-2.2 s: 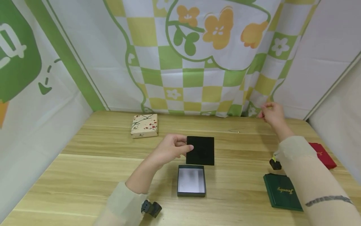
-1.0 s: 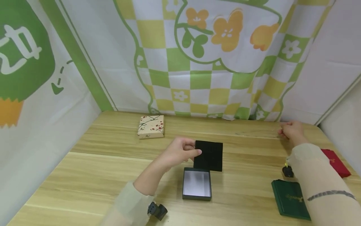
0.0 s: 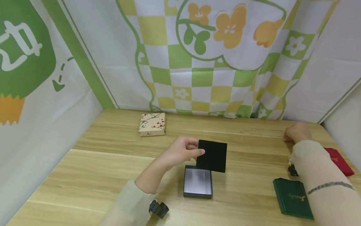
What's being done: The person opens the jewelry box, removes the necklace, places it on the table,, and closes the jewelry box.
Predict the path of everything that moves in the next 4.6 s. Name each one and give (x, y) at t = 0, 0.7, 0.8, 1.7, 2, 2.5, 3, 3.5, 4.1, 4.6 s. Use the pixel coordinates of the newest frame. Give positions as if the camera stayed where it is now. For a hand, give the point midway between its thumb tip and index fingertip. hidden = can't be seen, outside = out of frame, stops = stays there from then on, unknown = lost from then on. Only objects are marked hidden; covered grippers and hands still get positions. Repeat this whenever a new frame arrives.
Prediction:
black square foam insert: (212, 156) (211, 155) (210, 155) (207, 150) (201, 154) (194, 163) (192, 167) (193, 169) (198, 166) (200, 166)
dark green jewelry box base: (198, 182) (198, 182) (198, 182) (198, 182) (198, 182) (198, 182) (199, 185) (203, 180) (205, 170) (205, 170)
left hand: (192, 151) (191, 151) (191, 150) (190, 147) (184, 150) (180, 159) (177, 161) (180, 159) (184, 162) (186, 162)

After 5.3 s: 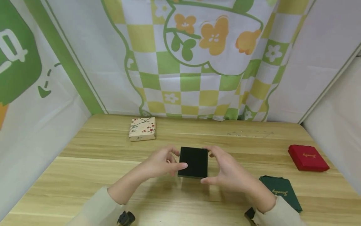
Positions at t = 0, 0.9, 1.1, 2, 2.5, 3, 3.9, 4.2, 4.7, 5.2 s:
black square foam insert: (193, 162) (195, 160) (194, 163) (195, 163) (201, 155) (199, 158) (194, 159) stops
dark green jewelry box base: (193, 164) (195, 162) (194, 164) (195, 164) (201, 156) (199, 159) (194, 161) stops
left hand: (179, 160) (182, 158) (180, 155) (185, 152) (187, 154) (185, 157) (181, 159) stops
right hand: (196, 162) (198, 160) (197, 161) (198, 161) (205, 156) (203, 158) (222, 160) (243, 168) (265, 186) (267, 191)

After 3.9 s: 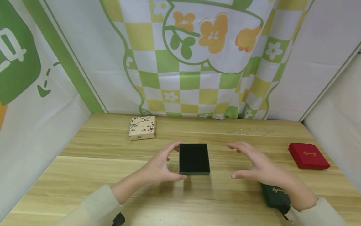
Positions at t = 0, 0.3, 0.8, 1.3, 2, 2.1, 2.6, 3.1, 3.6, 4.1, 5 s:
black square foam insert: (194, 158) (193, 157) (192, 159) (194, 159) (194, 158) (195, 159) (194, 157) (187, 158) hidden hidden hidden
green box lid with gold lettering: (276, 195) (276, 195) (276, 195) (278, 193) (266, 176) (260, 171) (225, 159) (205, 155) (200, 157) (198, 158) (200, 160)
left hand: (181, 158) (179, 157) (178, 159) (179, 158) (180, 157) (180, 157) (182, 157) (185, 157) (186, 158) (187, 159) (186, 151)
right hand: (222, 158) (243, 166) (264, 185) (267, 189) (247, 173) (241, 169) (209, 156) (194, 153) (190, 154) (190, 156) (190, 159)

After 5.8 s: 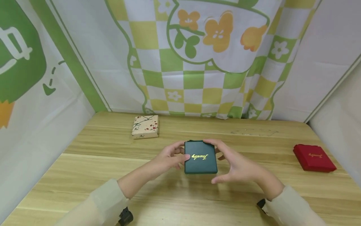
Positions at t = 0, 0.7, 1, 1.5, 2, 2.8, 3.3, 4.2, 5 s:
green box lid with gold lettering: (200, 157) (203, 150) (205, 141) (204, 129) (205, 128) (209, 125) stops
left hand: (185, 148) (186, 143) (189, 137) (189, 128) (191, 126) (195, 125) (197, 124) (198, 122) (241, 134)
right hand: (202, 158) (205, 149) (206, 142) (205, 130) (205, 128) (209, 125) (209, 124) (225, 125) (272, 124)

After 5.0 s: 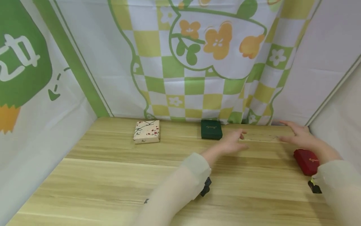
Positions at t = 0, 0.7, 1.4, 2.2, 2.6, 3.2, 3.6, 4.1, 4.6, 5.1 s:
red jewelry box: (307, 162) (307, 162) (300, 161) (291, 160) (283, 156) (267, 149) (246, 145) (226, 146) (213, 148) (207, 154)
left hand: (242, 138) (266, 148) unknown
right hand: (271, 128) (303, 143) unknown

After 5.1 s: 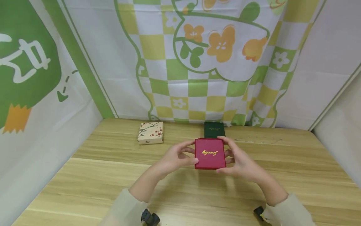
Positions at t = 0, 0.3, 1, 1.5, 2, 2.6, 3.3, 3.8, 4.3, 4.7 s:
red jewelry box: (210, 154) (209, 155) (210, 155) (212, 155) (212, 155) (214, 155) (215, 156) (218, 160) (219, 161) (221, 161)
left hand: (192, 149) (190, 155) (192, 155) (192, 155) (193, 156) (196, 155) (200, 157) (202, 160) stops
right hand: (211, 152) (209, 154) (211, 153) (214, 153) (215, 152) (217, 152) (213, 156) (211, 159) stops

